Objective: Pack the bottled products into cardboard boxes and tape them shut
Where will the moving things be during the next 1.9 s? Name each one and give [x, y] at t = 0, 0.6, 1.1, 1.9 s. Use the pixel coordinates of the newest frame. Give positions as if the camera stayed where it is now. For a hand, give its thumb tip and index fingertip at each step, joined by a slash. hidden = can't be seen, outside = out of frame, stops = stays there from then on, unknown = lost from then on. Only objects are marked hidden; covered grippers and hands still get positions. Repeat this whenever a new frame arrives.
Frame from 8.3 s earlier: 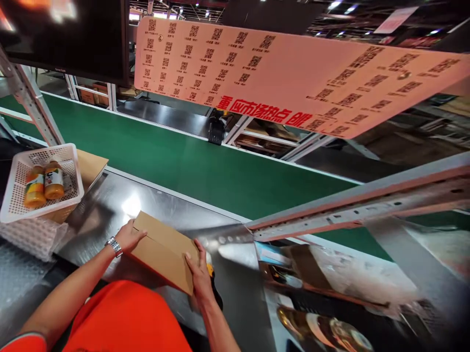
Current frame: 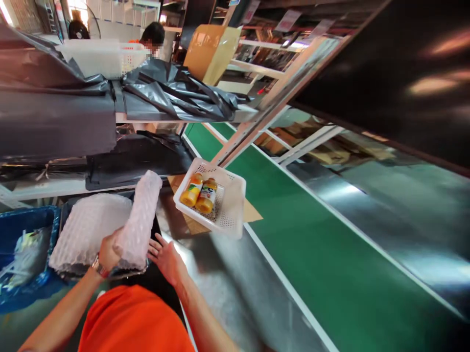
bubble wrap sheet: [138, 223] [203, 278] [196, 273] [193, 295]
left hand: [126, 242]/[128, 233] [182, 234]/[181, 214] [176, 223]/[169, 227] [164, 231]/[160, 235]
right hand: [166, 241]/[153, 235] [258, 318]/[248, 294] unknown

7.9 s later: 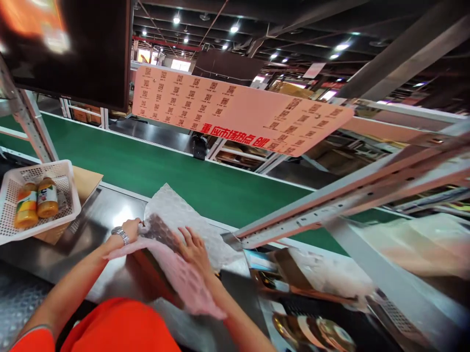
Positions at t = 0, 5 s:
bubble wrap sheet: [180, 249] [143, 262]
right hand: [176, 250]/[171, 231] [133, 263]/[140, 263]

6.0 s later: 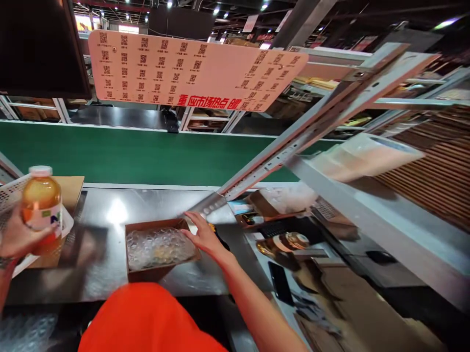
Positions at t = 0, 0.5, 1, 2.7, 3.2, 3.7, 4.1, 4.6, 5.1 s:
brown cardboard box: [160, 248] [157, 245] [153, 248] [163, 253] [159, 255] [160, 258] [159, 260] [158, 260] [156, 257]
orange juice bottle with green and white label: [42, 210] [161, 240] [155, 245] [155, 248] [155, 248] hidden hidden hidden hidden
left hand: [64, 221]/[47, 200] [148, 256]/[159, 229] [143, 261]/[154, 235] [152, 272]/[141, 242] unknown
right hand: [181, 231]/[178, 217] [193, 235]/[179, 233] [173, 243]/[169, 222] [169, 248]/[171, 231] [181, 238]/[175, 233] [150, 243]/[144, 237] [154, 243]/[148, 234] [148, 241]/[146, 229] [175, 250]/[175, 248]

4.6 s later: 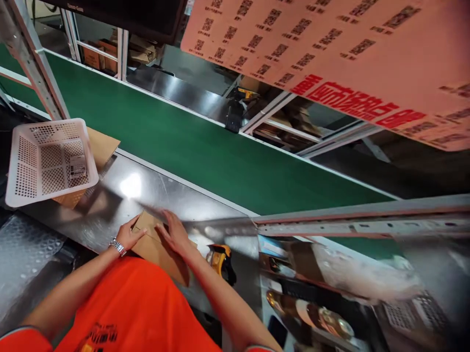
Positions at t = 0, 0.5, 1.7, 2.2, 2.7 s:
brown cardboard box: [160, 247] [161, 245] [169, 253] [164, 258] [169, 261]
yellow tape dispenser: [221, 263] [221, 263] [222, 252] [181, 251] [178, 253]
left hand: [146, 230]/[142, 216] [152, 235]/[147, 228] [158, 234]/[156, 225] [155, 229]/[154, 220] [169, 223]/[167, 235]
right hand: [158, 227]/[161, 216] [182, 249]/[181, 246] [231, 259]/[224, 244] [194, 250]/[182, 247] [191, 257]/[180, 253]

